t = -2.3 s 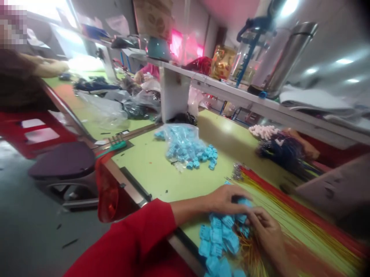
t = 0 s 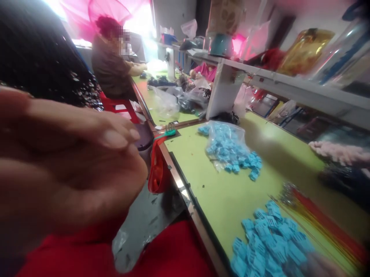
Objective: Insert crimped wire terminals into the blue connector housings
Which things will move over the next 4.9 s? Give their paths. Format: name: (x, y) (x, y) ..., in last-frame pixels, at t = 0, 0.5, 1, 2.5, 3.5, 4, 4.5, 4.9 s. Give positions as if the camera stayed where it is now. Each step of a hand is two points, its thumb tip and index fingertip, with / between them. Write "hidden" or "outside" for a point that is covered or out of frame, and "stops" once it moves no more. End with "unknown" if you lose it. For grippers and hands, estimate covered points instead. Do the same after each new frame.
blue connector housing: hidden hidden hidden (316, 239) (303, 242) (297, 239) (294, 239) (293, 239)
red and yellow wire bundle with blue connectors: hidden hidden hidden outside outside outside (269, 276) (269, 276)

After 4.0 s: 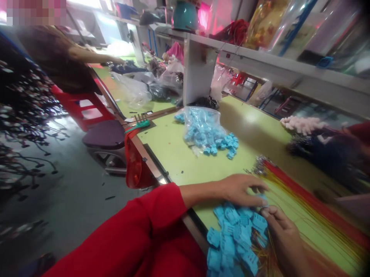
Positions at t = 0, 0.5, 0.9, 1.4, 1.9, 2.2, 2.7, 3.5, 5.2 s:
red and yellow wire bundle with blue connectors: (240, 240) (240, 234) (240, 234) (240, 234) (240, 234) (240, 234) (240, 233) (240, 232) (241, 229)
left hand: (267, 205)/(270, 194) (217, 159)/(219, 157) (196, 148)/(197, 145) (192, 148)/(195, 144) (191, 148)/(194, 146) (190, 150)/(192, 148) stops

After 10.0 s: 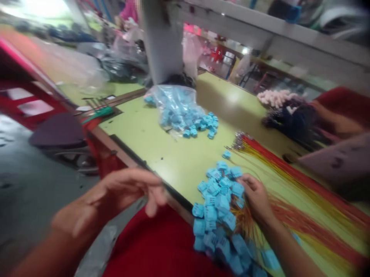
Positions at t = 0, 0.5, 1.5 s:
red and yellow wire bundle with blue connectors: (227, 219) (226, 212) (224, 209)
left hand: (82, 237)/(155, 187) (77, 172)/(78, 168) (166, 135)/(167, 136)

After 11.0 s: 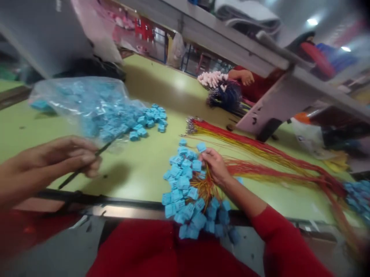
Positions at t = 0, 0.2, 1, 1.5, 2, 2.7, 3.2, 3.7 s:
blue connector housing: (202, 147) (211, 145) (214, 154) (214, 150) (216, 150) (212, 150) (212, 161) (215, 154)
thin dark pointed tool: (159, 144) (182, 144) (205, 151) (236, 157) (241, 154) (239, 162) (237, 180) (249, 166)
right hand: (201, 154)/(204, 156) (212, 153)/(211, 155) (219, 150)/(211, 142) (214, 156)/(211, 145) (219, 150)/(213, 152) (214, 161)/(214, 167) (219, 163)/(218, 168) (221, 160)/(218, 164)

